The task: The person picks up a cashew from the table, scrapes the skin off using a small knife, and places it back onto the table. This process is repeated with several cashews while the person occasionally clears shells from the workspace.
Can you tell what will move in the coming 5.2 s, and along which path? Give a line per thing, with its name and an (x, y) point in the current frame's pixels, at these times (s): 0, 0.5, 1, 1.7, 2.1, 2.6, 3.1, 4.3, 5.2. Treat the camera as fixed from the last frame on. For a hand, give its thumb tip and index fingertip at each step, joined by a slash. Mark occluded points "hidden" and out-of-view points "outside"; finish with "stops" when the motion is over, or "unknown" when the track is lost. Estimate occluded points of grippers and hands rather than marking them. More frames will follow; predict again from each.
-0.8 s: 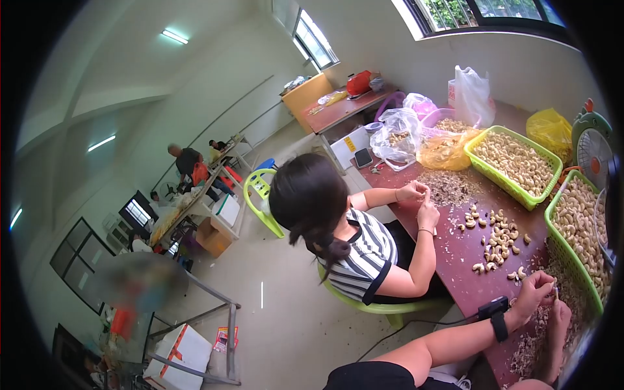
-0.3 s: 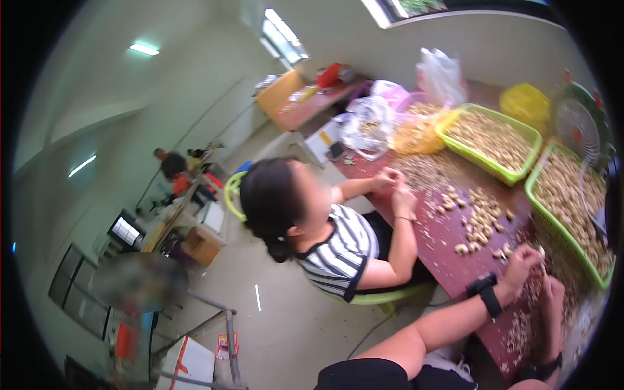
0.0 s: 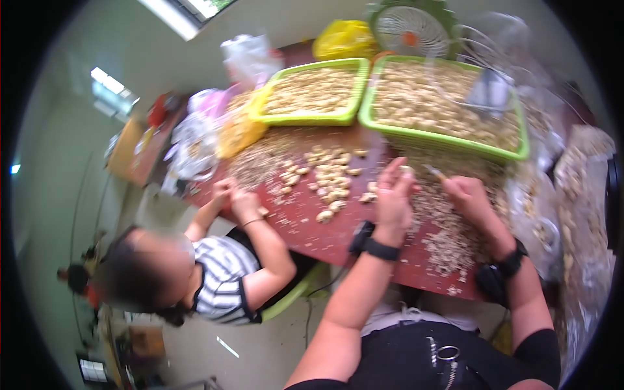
small knife: (436, 174) (431, 182) (433, 184) (430, 185) (431, 187) (433, 180) (434, 180) (433, 183) (444, 173)
cashew: (407, 171) (415, 170) (420, 175) (416, 173) (417, 175) (417, 178) (418, 178) (421, 179) hidden
left hand: (409, 175)/(400, 159) (416, 177)/(411, 164) (420, 182)/(414, 171) (417, 181)/(409, 165) (418, 182)/(412, 165) (412, 182)/(409, 174) (411, 181)/(410, 170) (418, 183)/(415, 177) (325, 96)/(297, 86)
right hand: (446, 181)/(453, 200) (441, 190)/(446, 204) (441, 192)/(445, 205) (439, 191)/(443, 207) (439, 195)/(443, 206) (441, 190)/(445, 207) (442, 187)/(448, 208) (440, 190)/(445, 207) (453, 182)/(456, 199)

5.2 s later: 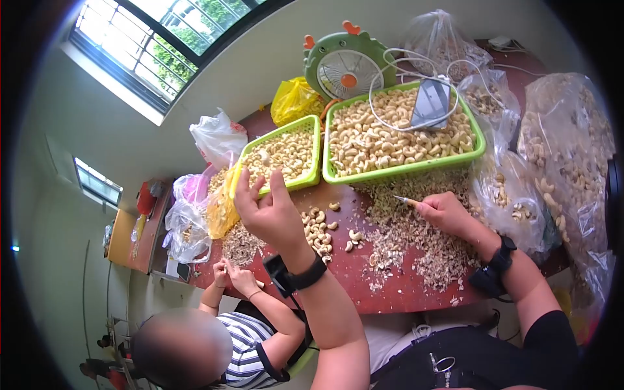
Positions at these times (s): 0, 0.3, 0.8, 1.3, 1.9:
cashew: (334, 206) (334, 206) (346, 204) (361, 203) (388, 203)
left hand: (274, 179)/(250, 176) (296, 221)/(292, 218) (335, 209)/(335, 204) (361, 206)/(359, 204) (388, 209)/(385, 197)

